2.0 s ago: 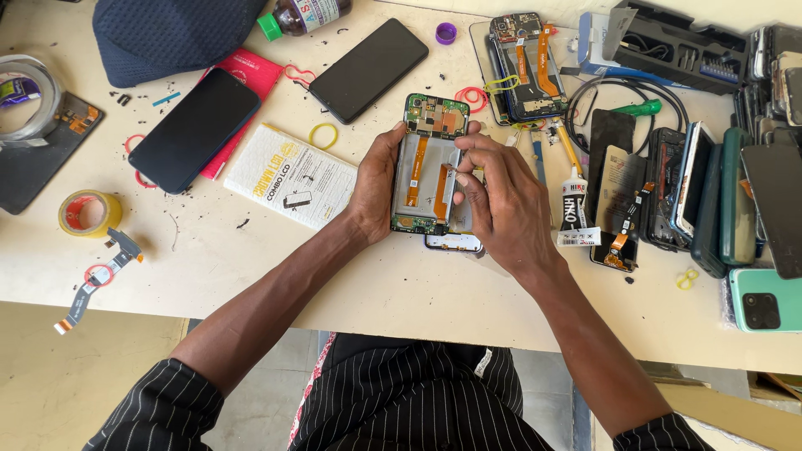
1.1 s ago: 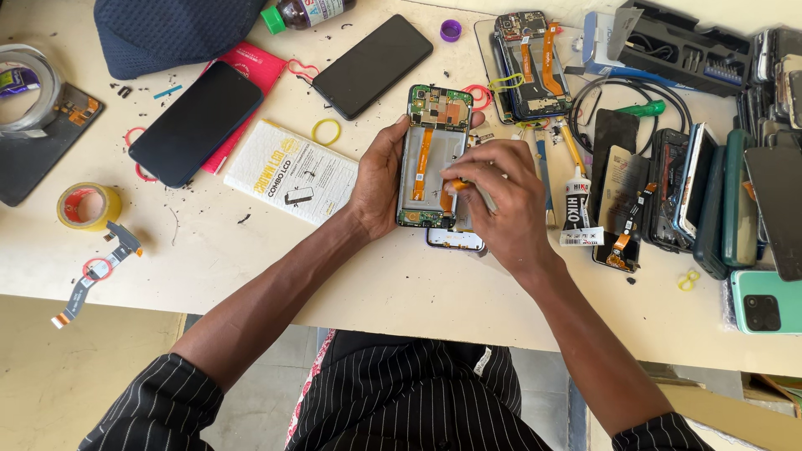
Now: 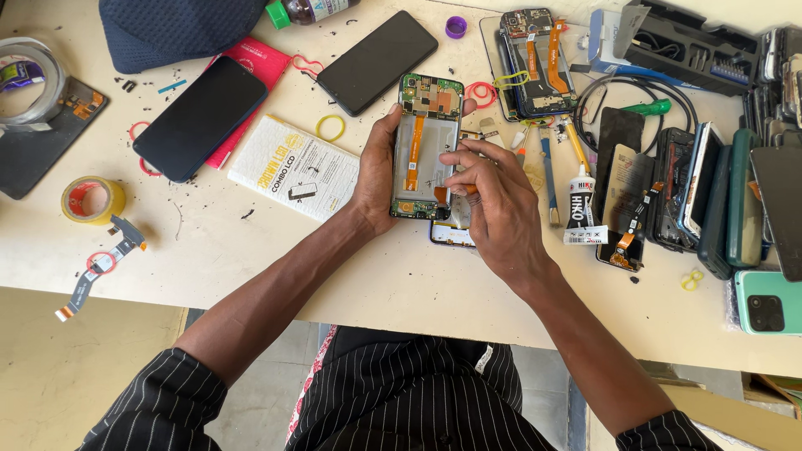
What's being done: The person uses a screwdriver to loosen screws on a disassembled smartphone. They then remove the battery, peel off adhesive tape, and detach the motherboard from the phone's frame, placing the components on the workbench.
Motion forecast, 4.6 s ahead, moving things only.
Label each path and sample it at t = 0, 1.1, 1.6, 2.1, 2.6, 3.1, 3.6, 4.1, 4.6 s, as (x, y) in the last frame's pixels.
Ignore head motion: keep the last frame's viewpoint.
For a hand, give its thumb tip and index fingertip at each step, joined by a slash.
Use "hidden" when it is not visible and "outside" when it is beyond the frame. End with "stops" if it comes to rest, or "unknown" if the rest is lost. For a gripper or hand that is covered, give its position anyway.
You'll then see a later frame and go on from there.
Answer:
opened smartphone frame: (426, 149) (428, 149) (405, 135) (410, 139) (428, 154) (426, 166) (428, 167) (426, 167) (431, 179)
short orange flex cable: (451, 192) (460, 187) (479, 187) (460, 194) (462, 202) hidden hidden hidden hidden
green phone motherboard: (431, 96) (433, 96) (405, 81) (409, 86) (435, 101) (431, 114) (434, 114) (430, 114) (444, 124)
left hand: (393, 106)/(452, 103) (394, 107)/(454, 112) (370, 92)/(425, 77) (375, 94)/(427, 82) (398, 104)/(465, 115) (393, 103)/(446, 89) (396, 105)/(451, 90) (393, 104)/(445, 82) (409, 113)/(463, 100)
right hand: (481, 192)/(455, 178) (469, 171)/(466, 168) (481, 177)/(487, 165) (467, 195)/(471, 169) (470, 172)/(473, 156) (476, 172)/(478, 159) (482, 171)/(482, 157) (479, 168)/(473, 160) (481, 164)/(483, 156)

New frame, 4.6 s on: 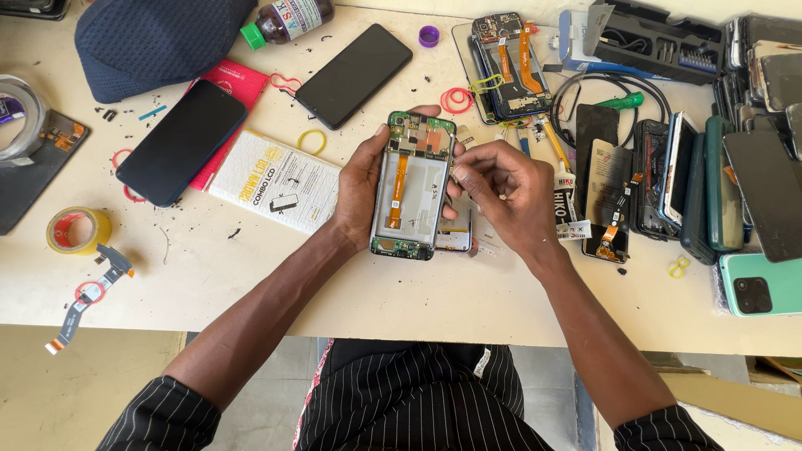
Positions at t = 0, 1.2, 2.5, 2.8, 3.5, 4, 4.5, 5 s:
opened smartphone frame: (412, 188) (416, 209) (420, 207) (420, 206) (421, 212) (423, 206) (422, 206) (417, 210)
green phone motherboard: (421, 134) (440, 155) (456, 149) (450, 148) (435, 149) (429, 143) stops
left hand: (385, 125)/(438, 109) (411, 138)/(456, 126) (440, 160)/(444, 127) (440, 167)/(430, 117) (441, 155)/(459, 144) (436, 153)/(443, 159) (439, 157)/(437, 169) (431, 160)/(438, 166)
right hand: (461, 170)/(462, 162) (447, 185)/(465, 157) (464, 175)/(479, 142) (466, 172)/(475, 141) (448, 185)/(469, 153) (453, 181)/(459, 175) (451, 187)/(453, 182) (444, 186)/(450, 181)

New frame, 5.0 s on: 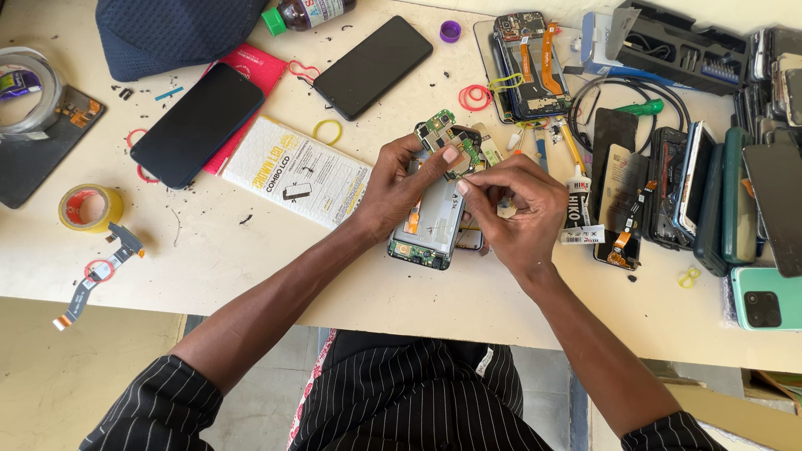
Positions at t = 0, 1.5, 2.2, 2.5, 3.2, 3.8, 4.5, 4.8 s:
opened smartphone frame: (434, 207) (414, 174) (414, 178) (415, 178) (429, 202) (432, 209) stops
green phone motherboard: (451, 142) (399, 110) (404, 115) (403, 115) (448, 138) (460, 150) (465, 147) (466, 147)
left hand: (451, 157)/(457, 163) (401, 110)/(414, 123) (411, 118)/(418, 132) (408, 116)/(422, 130) (426, 135)/(463, 141) (429, 122)/(476, 124) (432, 123)/(470, 153) (433, 122)/(473, 152)
right hand: (463, 183)/(469, 179) (458, 210)/(449, 203) (457, 208)/(455, 200) (456, 211)/(453, 204) (480, 165)/(487, 134) (483, 168)/(490, 156) stops

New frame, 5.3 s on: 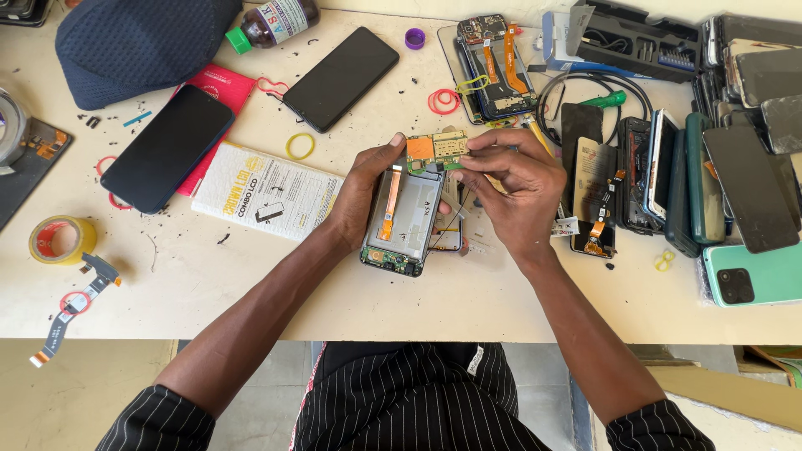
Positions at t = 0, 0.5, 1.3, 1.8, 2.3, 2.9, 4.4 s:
opened smartphone frame: (405, 212) (362, 202) (338, 203) stops
green phone motherboard: (436, 150) (460, 140) (443, 147) stops
left hand: (400, 129)/(441, 153) (379, 124)/(380, 126) (429, 157)/(437, 140) (430, 162)/(437, 154) (427, 159)/(438, 136) (434, 178)/(435, 140) (439, 178)/(437, 138)
right hand: (462, 168)/(466, 158) (488, 144)/(489, 138) (468, 155)/(468, 145) (472, 152)/(469, 144) (448, 171)/(460, 144) (448, 167)/(453, 158) (450, 166)/(457, 159)

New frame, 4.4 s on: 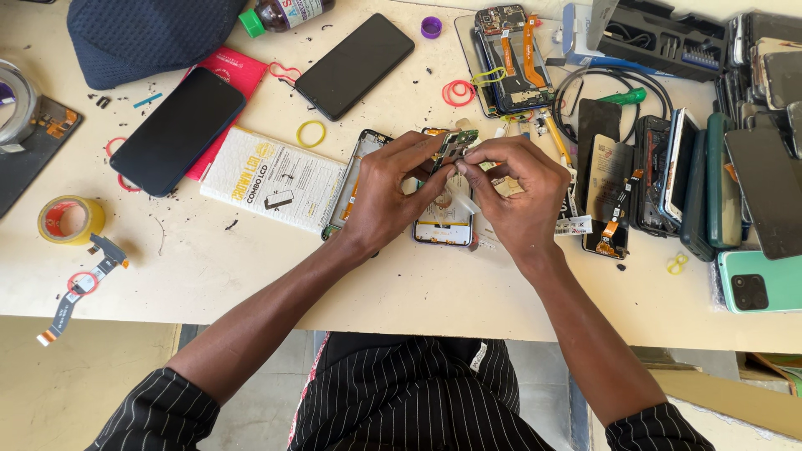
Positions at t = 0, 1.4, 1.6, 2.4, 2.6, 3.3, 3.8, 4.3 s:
green phone motherboard: (455, 145) (417, 126) (415, 125) (422, 133) (431, 136) (429, 139) (430, 139) (440, 143)
left hand: (451, 173)/(451, 131) (425, 140)/(420, 118) (420, 139)/(416, 114) (423, 142)/(424, 119) (430, 145)/(431, 123) (426, 149)/(429, 126) (430, 148)/(432, 126) (436, 151)/(438, 139)
right hand: (463, 161)/(471, 153) (460, 174)/(469, 163) (463, 166)/(473, 154) (488, 148)/(485, 147) (466, 160)/(473, 154) (460, 165)/(465, 155) (464, 160)/(467, 151) (469, 148)/(473, 136)

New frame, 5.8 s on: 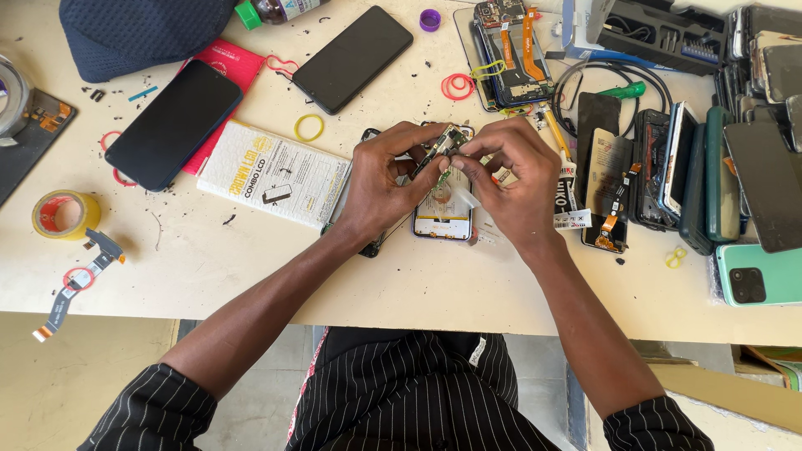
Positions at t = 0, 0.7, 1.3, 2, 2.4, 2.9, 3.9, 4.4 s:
left hand: (444, 164)/(448, 127) (447, 165)/(451, 125) (445, 163)/(446, 121) (448, 164)/(431, 130) (454, 168)/(431, 136) (453, 166)/(436, 147) (450, 162)/(431, 135) (446, 160)/(437, 131)
right hand: (455, 157)/(464, 148) (459, 160)/(461, 150) (466, 155)/(472, 137) (462, 157)/(467, 143) (463, 157)/(467, 143) (461, 157)/(468, 145) (459, 158)/(465, 129) (461, 158)/(469, 146)

